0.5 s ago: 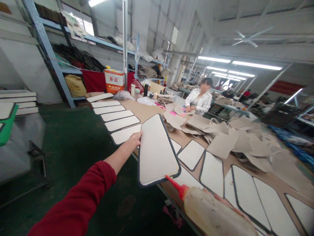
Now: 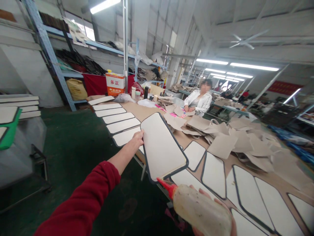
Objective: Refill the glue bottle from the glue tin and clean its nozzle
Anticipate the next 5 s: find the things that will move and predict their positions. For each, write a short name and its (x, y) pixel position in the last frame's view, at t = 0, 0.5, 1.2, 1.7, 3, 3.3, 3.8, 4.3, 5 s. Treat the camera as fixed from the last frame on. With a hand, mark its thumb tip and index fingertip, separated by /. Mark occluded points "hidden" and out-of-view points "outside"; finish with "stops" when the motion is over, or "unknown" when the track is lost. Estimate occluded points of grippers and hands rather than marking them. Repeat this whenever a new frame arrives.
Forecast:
wide white panel with dark edging: (156, 154) (154, 158) (137, 173) (132, 173) (132, 169) (125, 170) (93, 191) (66, 218) outside
glue squeeze bottle with red nozzle: hidden (234, 199) (225, 157) (193, 181) (162, 216) (155, 198) (124, 213) (145, 207) (184, 196)

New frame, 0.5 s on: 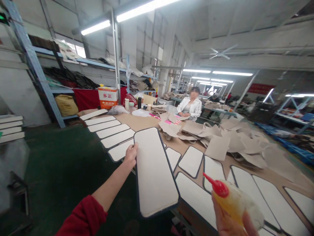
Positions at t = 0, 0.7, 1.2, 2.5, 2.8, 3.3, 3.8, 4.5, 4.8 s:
wide white panel with dark edging: (154, 170) (138, 189) (133, 190) (132, 186) (125, 189) (92, 218) outside hidden outside
glue squeeze bottle with red nozzle: (235, 202) (220, 161) (195, 189) (169, 234) (160, 214) outside (151, 227) (188, 206) (193, 214)
left hand: (137, 143)/(139, 145) (145, 152)/(142, 155) (136, 146)/(134, 149) (93, 205)/(95, 201) (88, 224)/(96, 205) (96, 196)/(103, 174) (90, 206)/(104, 192) outside outside
right hand: (247, 206)/(234, 192) (223, 167)/(230, 152) (203, 200)/(202, 174) outside/(173, 231) (168, 222)/(165, 208) outside/(135, 223) unknown

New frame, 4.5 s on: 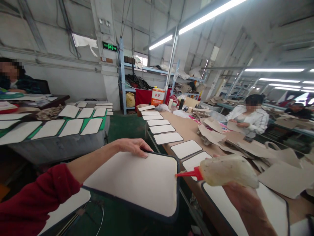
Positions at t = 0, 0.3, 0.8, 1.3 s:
wide white panel with dark edging: (132, 180) (133, 178) (133, 177) (131, 172)
glue squeeze bottle with red nozzle: (225, 171) (228, 177) (229, 185) (228, 188)
left hand: (150, 158)/(156, 159) (149, 158)/(156, 158) (148, 157)/(155, 157) (145, 154)/(152, 154)
right hand: (229, 177)/(222, 156) (232, 186)/(229, 161) (235, 197)/(232, 168) (231, 196)/(227, 172)

